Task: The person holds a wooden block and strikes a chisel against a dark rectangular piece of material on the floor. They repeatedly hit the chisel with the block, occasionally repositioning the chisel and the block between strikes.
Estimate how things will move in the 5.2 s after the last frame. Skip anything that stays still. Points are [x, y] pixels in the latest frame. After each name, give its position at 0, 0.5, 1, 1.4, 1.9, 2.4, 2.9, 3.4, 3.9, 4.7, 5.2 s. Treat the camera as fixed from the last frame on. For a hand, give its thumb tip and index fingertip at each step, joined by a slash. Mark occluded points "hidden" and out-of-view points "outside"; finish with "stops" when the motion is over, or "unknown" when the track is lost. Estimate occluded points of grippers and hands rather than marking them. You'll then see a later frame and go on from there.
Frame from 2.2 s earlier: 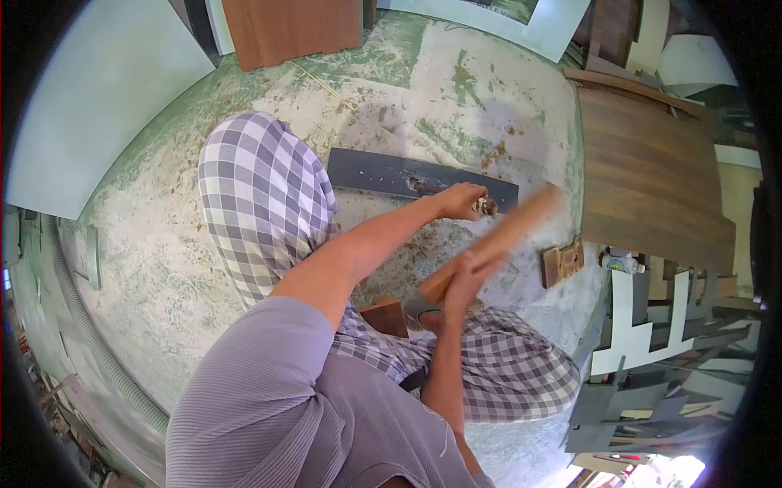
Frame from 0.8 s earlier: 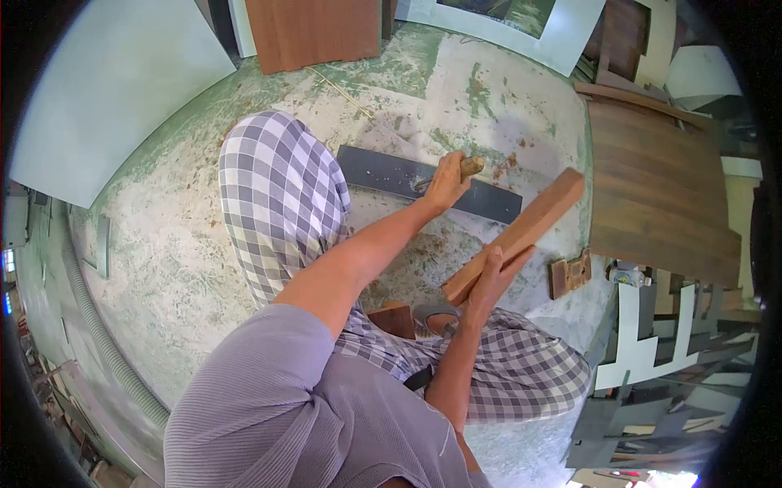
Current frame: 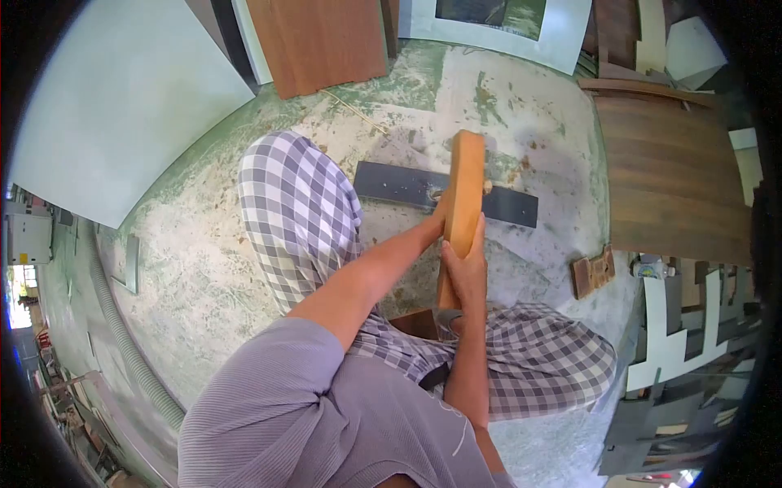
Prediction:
wooden block: [463, 213] [526, 215] [367, 178] [382, 194] [545, 186] [561, 205] [547, 195] [535, 217] [497, 232] [529, 240] [519, 224]
wooden-handled chisel: [462, 192] [411, 172] [407, 177] [415, 177] [391, 199] [424, 162] [459, 179] [474, 199] [472, 203] [480, 202] [470, 191]
left hand: [475, 191]/[475, 181] [419, 163]/[408, 158] [417, 186]/[403, 180] [426, 174]/[405, 163] [379, 184]/[382, 190] [430, 154]/[420, 147] [472, 184]/[462, 170] [488, 211]/[488, 192] [483, 216]/[489, 200] [493, 214]/[496, 196] [483, 201]/[484, 182]
right hand: [447, 247]/[485, 211] [497, 238]/[544, 225] [394, 232]/[403, 166] [400, 237]/[412, 187] [535, 198]/[563, 187] [554, 209]/[579, 203] [526, 210]/[571, 197] [498, 239]/[543, 235] [476, 246]/[512, 240] [519, 245]/[542, 249] [502, 241]/[536, 234]

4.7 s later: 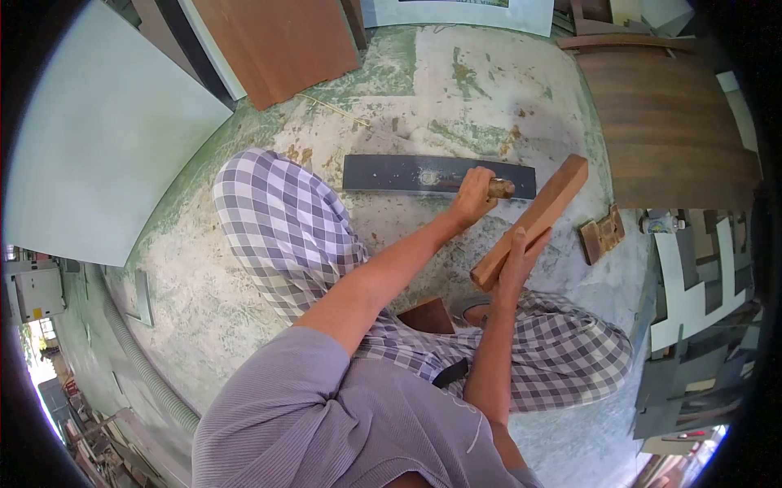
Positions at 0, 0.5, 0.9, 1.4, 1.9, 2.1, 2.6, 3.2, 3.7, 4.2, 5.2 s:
wooden block: [532, 222] [518, 209] [489, 214] [495, 216] [486, 221] [490, 233] [525, 234] [559, 226] [528, 204] [518, 206] [497, 216]
wooden-handled chisel: [475, 185] [462, 174] [463, 182] [461, 180] [463, 181] [466, 189] [465, 166] [456, 168] [458, 170] [459, 171] [451, 172]
left hand: [490, 196]/[492, 177] [478, 183]/[476, 163] [483, 193]/[483, 176] [480, 190]/[481, 173] [483, 192]/[484, 177] [480, 201]/[487, 190] [479, 173]/[485, 165] [474, 175]/[473, 158] [474, 176]/[473, 159] [475, 178]/[476, 162] [463, 177]/[463, 163]
right hand: [521, 230]/[547, 229] [502, 231]/[539, 217] [479, 235]/[520, 224] [482, 234]/[518, 224] [465, 237]/[505, 225] [477, 241]/[506, 237] [517, 239]/[536, 238] [534, 235]/[572, 237] [491, 229]/[537, 218] [480, 231]/[523, 212] [490, 220]/[511, 215]

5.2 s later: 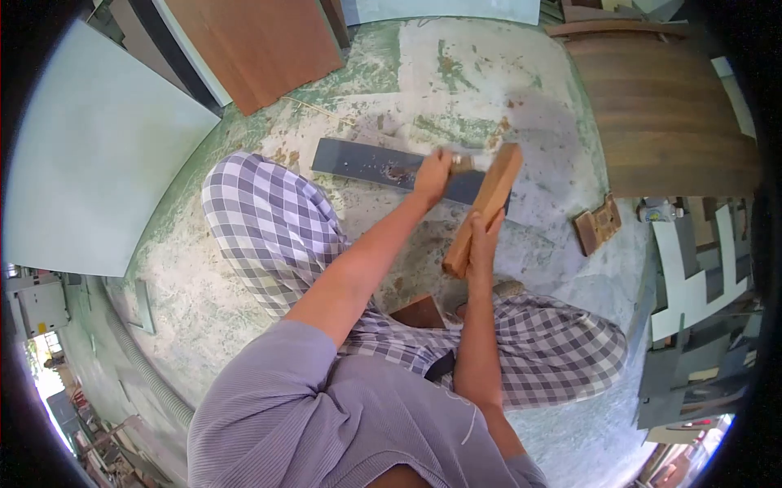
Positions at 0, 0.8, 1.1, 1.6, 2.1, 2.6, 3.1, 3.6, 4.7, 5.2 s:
wooden block: [484, 209] [419, 115] [414, 155] [423, 151] [453, 135] [449, 118] [409, 152] [423, 155] [439, 120] [385, 142]
wooden-handled chisel: [437, 167] [393, 154] [388, 162] [368, 157] [343, 163] [372, 161] [381, 162] [364, 157] stops
left hand: [450, 171]/[448, 157] [405, 154]/[394, 136] [405, 158]/[395, 141] [376, 158]/[366, 147] [343, 155]/[331, 155] [381, 150]/[357, 146] [394, 148]/[381, 139] [365, 143]/[356, 143] [384, 146]/[356, 140] [388, 148]/[376, 141]
right hand: [476, 213]/[499, 207] [435, 169]/[455, 79] [434, 198]/[425, 131] [437, 192]/[438, 132] [458, 173]/[470, 117] [455, 172]/[474, 103] [434, 202]/[423, 136] [436, 200]/[441, 140] [442, 181]/[469, 102] [418, 206]/[416, 134]

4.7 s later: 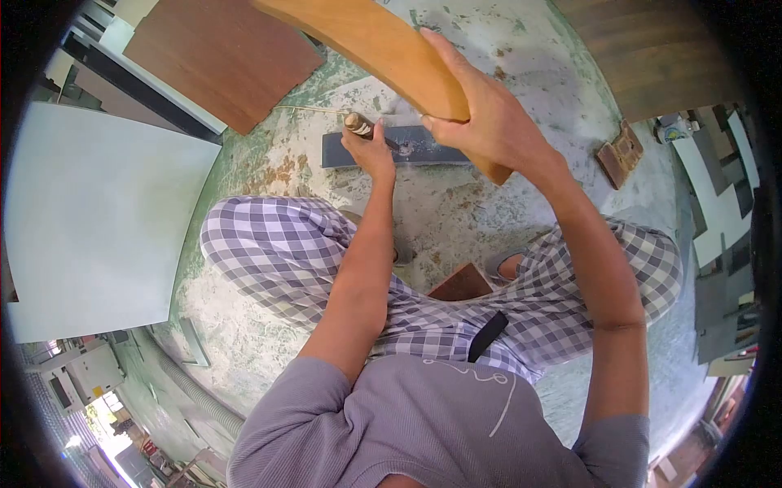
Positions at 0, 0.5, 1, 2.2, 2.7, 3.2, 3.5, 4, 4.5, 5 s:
wooden block: [409, 67] [368, 107] [430, 100] [411, 77] [389, 88] [451, 83] [468, 80] [460, 85] [497, 146] [458, 153]
wooden-handled chisel: [371, 133] [367, 133] [364, 134] [379, 129] [386, 126] [369, 178] [353, 155] [381, 131] [428, 131] [421, 129]
left hand: [380, 122]/[352, 123] [386, 122]/[372, 119] [366, 121]/[346, 121] [388, 118]/[369, 114] [398, 116]/[381, 111] [358, 153]/[359, 144] [335, 144]/[334, 152] [388, 118]/[369, 116] [448, 128]/[438, 118] [444, 123]/[435, 116]
right hand: [433, 126]/[433, 41] [421, 161]/[395, 90] [450, 141]/[444, 79] [453, 134]/[442, 56] [436, 143]/[421, 72] [466, 127]/[470, 68] [476, 115]/[488, 61] [470, 128]/[478, 70] [464, 185]/[518, 153] [460, 178]/[503, 149]

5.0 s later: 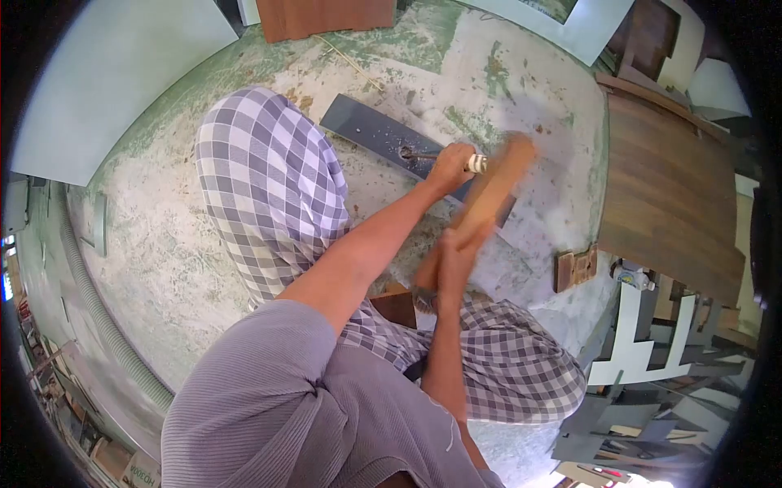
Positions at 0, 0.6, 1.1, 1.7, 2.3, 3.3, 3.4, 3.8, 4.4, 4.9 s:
wooden block: [478, 212] [474, 215] [486, 228] [516, 235] [516, 230] [501, 204] [504, 211] stops
wooden-handled chisel: [450, 160] [447, 159] [440, 175] [451, 137] [435, 148] [431, 140] [422, 129] [351, 144] [391, 123] [412, 128]
left hand: [472, 168]/[470, 159] [467, 168]/[466, 159] [456, 185]/[460, 175] [475, 137]/[463, 118] [454, 149]/[449, 135] [446, 143]/[445, 127] [438, 130]/[430, 116] [344, 121]/[340, 123] [407, 114]/[394, 100] [428, 127]/[420, 109]
right hand: [468, 234]/[514, 233] [460, 229]/[493, 221] [475, 237]/[502, 231] [500, 247]/[528, 244] [499, 245]/[534, 238] [479, 220]/[513, 209] [488, 223]/[518, 214] [497, 225]/[523, 220] stops

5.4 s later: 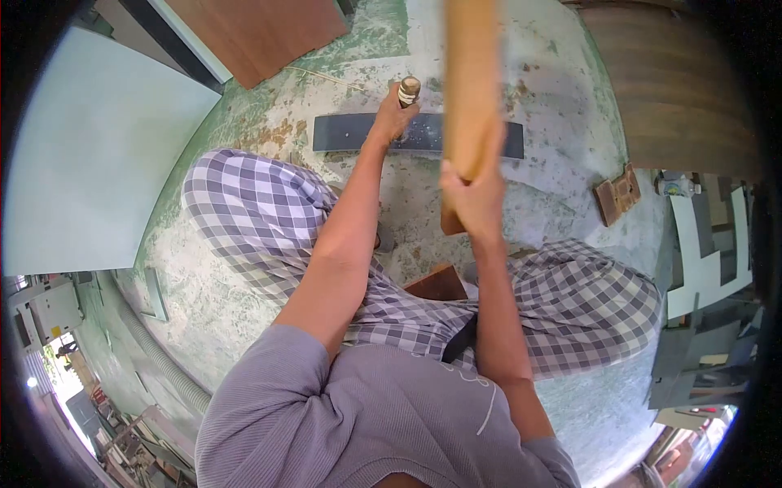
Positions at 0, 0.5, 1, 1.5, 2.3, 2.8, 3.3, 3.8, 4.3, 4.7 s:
wooden block: [470, 110] [440, 136] [499, 147] [498, 144] [494, 137] [462, 138] [467, 152] [484, 179] [501, 161] [493, 153]
wooden-handled chisel: [402, 106] [406, 108] [347, 147] [343, 110] [403, 103] [424, 115] [432, 129] [439, 146] [384, 96] [390, 105]
left hand: [419, 103]/[411, 87] [430, 107]/[419, 89] [331, 131]/[328, 135] [336, 84]/[329, 92] [418, 100]/[402, 91] [447, 117]/[434, 106] [456, 134]/[451, 120] [451, 154]/[459, 148] [400, 90]/[384, 82] [404, 103]/[386, 88]
right hand: [454, 163]/[506, 118] [438, 168]/[478, 126] [489, 155]/[517, 148] [490, 156]/[518, 146] [480, 153]/[516, 139] [460, 172]/[510, 143] [449, 183]/[490, 152] [482, 177]/[492, 171] [497, 161]/[515, 157] [482, 161]/[511, 153]

